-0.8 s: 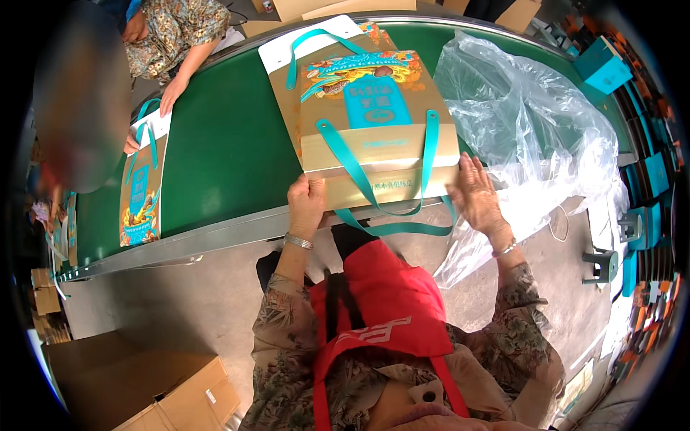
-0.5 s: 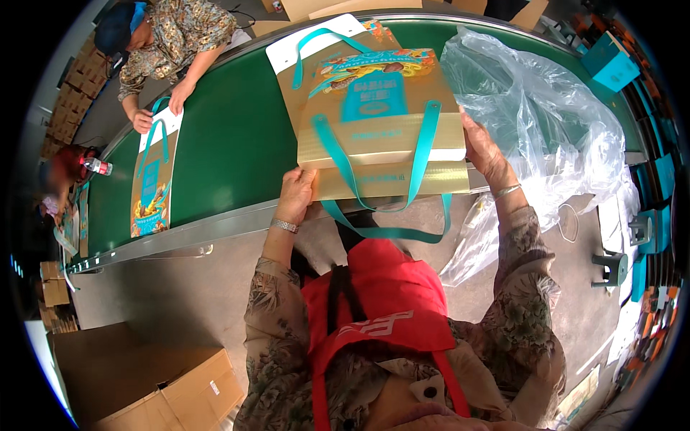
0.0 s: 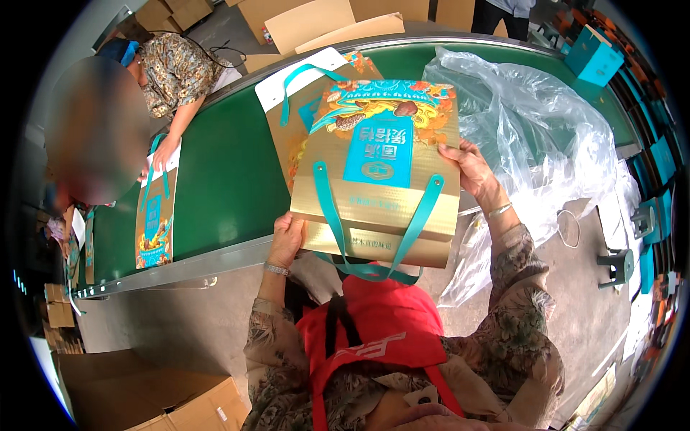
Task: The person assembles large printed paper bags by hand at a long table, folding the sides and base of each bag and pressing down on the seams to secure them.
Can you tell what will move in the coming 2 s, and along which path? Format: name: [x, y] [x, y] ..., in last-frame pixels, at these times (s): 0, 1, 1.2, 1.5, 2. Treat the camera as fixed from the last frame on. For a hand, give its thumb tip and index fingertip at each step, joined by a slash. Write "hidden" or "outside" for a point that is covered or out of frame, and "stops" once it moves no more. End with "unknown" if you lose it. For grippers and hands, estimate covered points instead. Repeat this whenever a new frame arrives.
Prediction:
gold printed paper bag with teal handles: [377, 167] [447, 45] [450, 67] [443, 73] [443, 73]
gold printed paper bag with teal handles: [293, 129] [293, 129] [293, 129] [293, 129] [314, 117]
left hand: [302, 211]/[312, 211] [302, 206]/[305, 208] [303, 208]/[305, 209] [305, 208]/[306, 208] [261, 170]/[269, 179]
right hand: [442, 147]/[435, 139] [462, 66]/[458, 62] [467, 80]/[460, 79] [416, 99]/[415, 108] [382, 179]/[385, 131]

